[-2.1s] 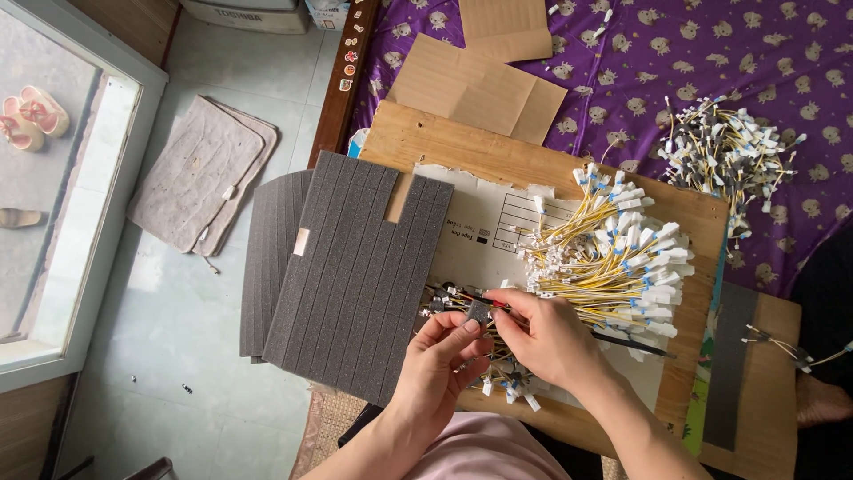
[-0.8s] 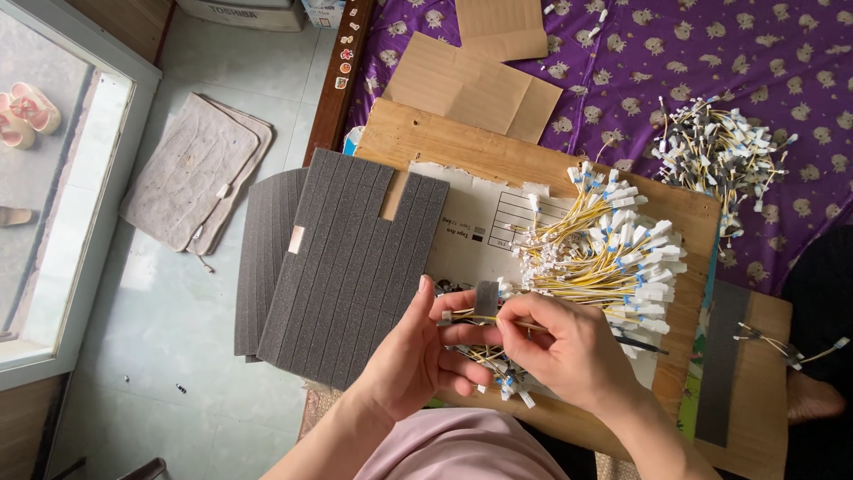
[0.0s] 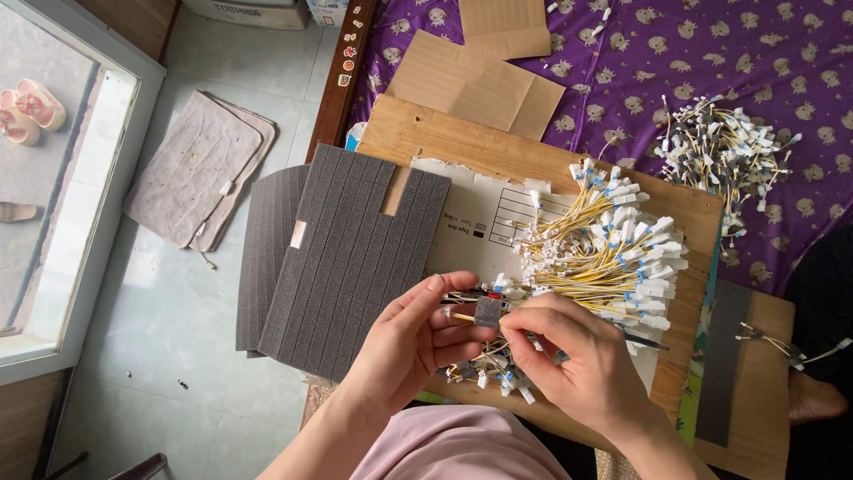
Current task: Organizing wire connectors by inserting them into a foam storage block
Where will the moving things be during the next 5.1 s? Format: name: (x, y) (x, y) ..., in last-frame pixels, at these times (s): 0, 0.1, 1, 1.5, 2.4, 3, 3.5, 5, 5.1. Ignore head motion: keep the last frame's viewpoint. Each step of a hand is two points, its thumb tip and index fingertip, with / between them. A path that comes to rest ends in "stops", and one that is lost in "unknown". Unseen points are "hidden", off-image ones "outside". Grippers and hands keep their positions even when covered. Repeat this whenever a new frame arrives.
bunch of yellow wires with white connectors: hidden hidden hidden (595, 268) (651, 226) (561, 298) (514, 297) (522, 297) (522, 296)
left hand: (441, 282)/(474, 282) (432, 278)/(471, 276) (483, 340)/(483, 324) (457, 321)/(460, 305) (454, 319)/(462, 312) (490, 312)/(490, 280) (445, 283)/(448, 287) (458, 329)/(451, 324) (467, 323)/(460, 321)
right hand: (511, 332)/(505, 325) (508, 333)/(502, 329) (508, 334)/(495, 340) (584, 297)/(585, 284) (640, 222)/(619, 225) (537, 313)/(518, 322) (478, 301)/(480, 298) (490, 304)/(488, 299) (491, 303)/(489, 297)

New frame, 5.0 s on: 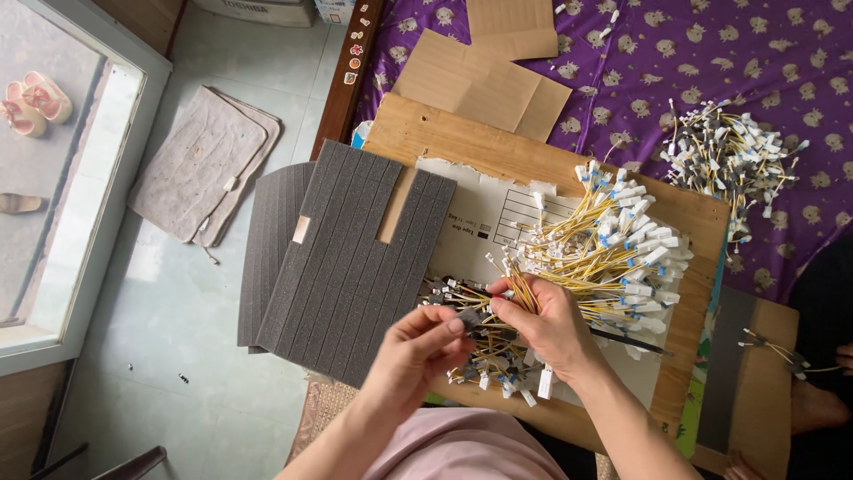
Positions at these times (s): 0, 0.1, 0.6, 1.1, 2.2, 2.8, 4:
bunch of yellow wires with white connectors: (525, 296) (525, 295) (526, 299) (530, 297) (543, 314) stops
small gray foam piece: (468, 320) (474, 311) (480, 302) (482, 298) (482, 325) (481, 320) (483, 331)
left hand: (460, 327)/(454, 321) (469, 320)/(462, 319) (474, 307)/(467, 313) (463, 313)/(452, 321) (482, 330)/(486, 305) (444, 278)/(471, 271) (487, 343)/(478, 282)
right hand: (492, 302)/(490, 297) (494, 301)/(491, 296) (493, 304)/(491, 298) (499, 300)/(501, 310) (503, 318)/(512, 337) (499, 330)/(510, 346) (500, 327)/(504, 329)

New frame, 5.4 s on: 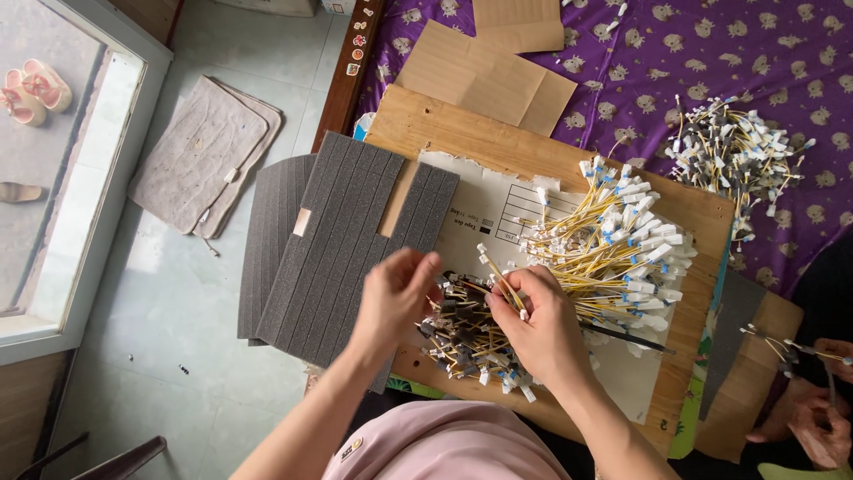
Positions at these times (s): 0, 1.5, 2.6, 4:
bunch of yellow wires with white connectors: (514, 296) (516, 295) (511, 310) (535, 330)
small gray foam piece: hidden (474, 303) (479, 305) (493, 319)
left hand: (436, 261)/(437, 279) (470, 308)/(457, 307) (475, 294)/(458, 301) (448, 291)/(472, 321)
right hand: (495, 299)/(498, 296) (499, 304)/(501, 303) (501, 307)/(498, 307) (511, 350)/(520, 343)

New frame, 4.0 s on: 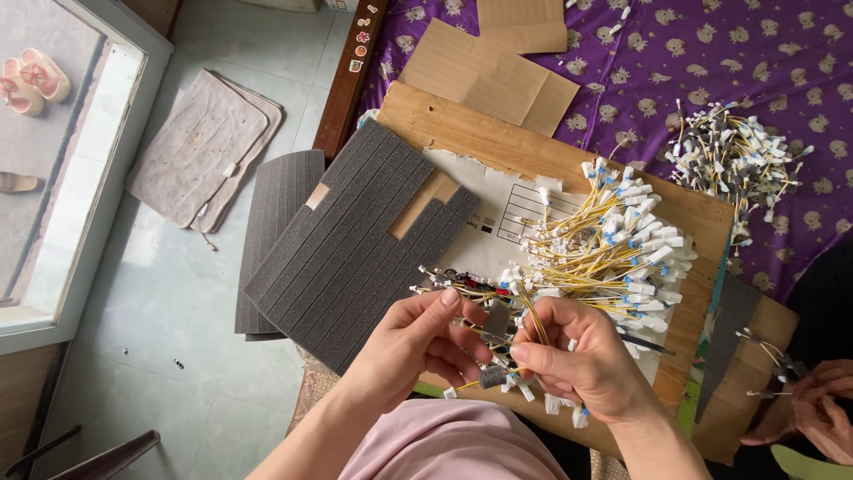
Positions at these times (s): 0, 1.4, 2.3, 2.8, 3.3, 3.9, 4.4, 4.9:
bunch of yellow wires with white connectors: (540, 333) (535, 331) (534, 332) (528, 321) (613, 302) (546, 297) (537, 317) (563, 329)
small gray foam piece: (497, 321) (486, 334) (490, 337) hidden hidden hidden hidden hidden
left hand: (453, 292)/(476, 323) (493, 344)/(479, 312) (489, 360)/(494, 292) (499, 379)/(504, 309) (473, 332)/(479, 324) (499, 317)/(493, 303) (537, 344)/(530, 327) (507, 326)/(503, 335)
right hand: (515, 352)/(524, 346) (506, 348)/(519, 344) (509, 346)/(516, 343) (505, 327)/(511, 326) (632, 272)/(616, 254) (530, 298)/(507, 300) (539, 277)/(523, 291) (524, 315)/(508, 304)

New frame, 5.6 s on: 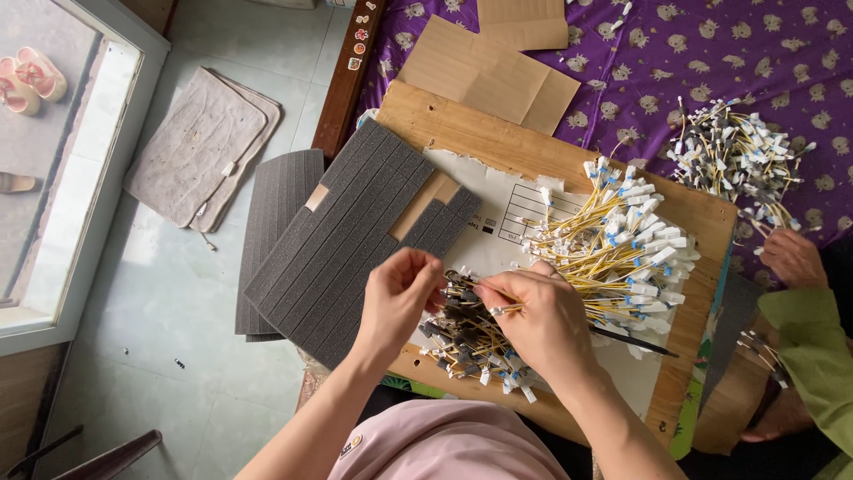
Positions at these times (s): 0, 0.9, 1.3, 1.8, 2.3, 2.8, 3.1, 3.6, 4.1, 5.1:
bunch of yellow wires with white connectors: (513, 307) (530, 298) (525, 296) (526, 298) (528, 304) (528, 297) (559, 310) (562, 321) (555, 326) (499, 300)
small gray foam piece: hidden (465, 196) (452, 284) (484, 294) (487, 297) (485, 294) (486, 282) (488, 306) (493, 312) hidden
left hand: (438, 266)/(442, 271) (461, 182)/(461, 188) (442, 295)/(442, 280) (482, 304)/(473, 295) (487, 285)/(477, 295) (478, 297)/(501, 335) (438, 262)/(502, 286) (494, 319)/(493, 283) (479, 322)/(484, 271) (445, 292)/(449, 287)
right hand: (481, 286)/(482, 288) (507, 297)/(501, 285) (497, 296)/(489, 284) (505, 296)/(494, 282) (501, 297)/(494, 282) (503, 291)/(503, 296) (512, 302)/(507, 304) (512, 315)/(511, 320) (516, 323)/(513, 326) (494, 301)/(475, 281)

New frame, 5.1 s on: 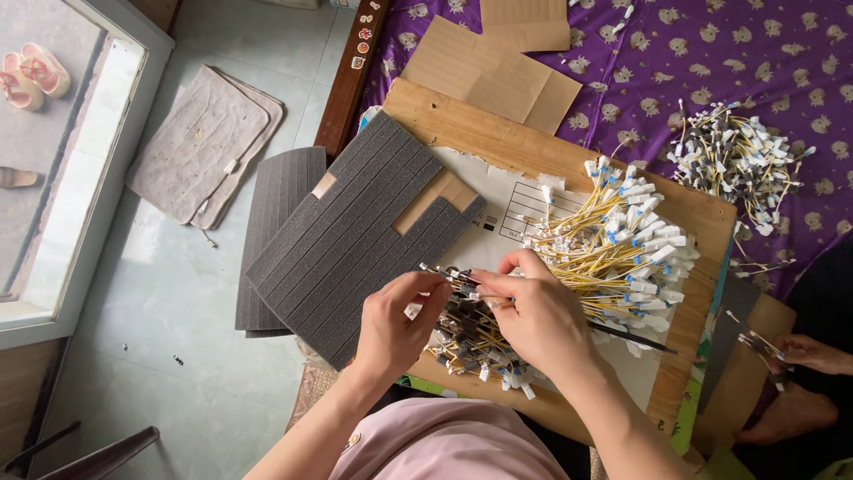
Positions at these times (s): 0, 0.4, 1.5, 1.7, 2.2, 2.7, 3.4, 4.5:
bunch of yellow wires with white connectors: (498, 299) (504, 296) (520, 293) (520, 294) (514, 297) (553, 317) (556, 329) (612, 253)
small gray foam piece: (473, 208) (466, 211) (482, 301) (485, 296) (487, 300) (489, 295) (489, 310) hidden
left hand: (445, 290)/(449, 286) (468, 231)/(463, 207) (484, 309)/(475, 310) (487, 302)/(479, 306) (491, 289)/(479, 302) (458, 287)/(501, 312) (468, 308)/(478, 278) (471, 320)/(482, 305)
right hand: (494, 300)/(475, 280) (491, 296)/(489, 264) (497, 297)/(485, 282) (499, 297)/(487, 283) (499, 307)/(492, 290) (512, 308)/(511, 310) (510, 323)/(504, 325) (607, 253)/(594, 228)

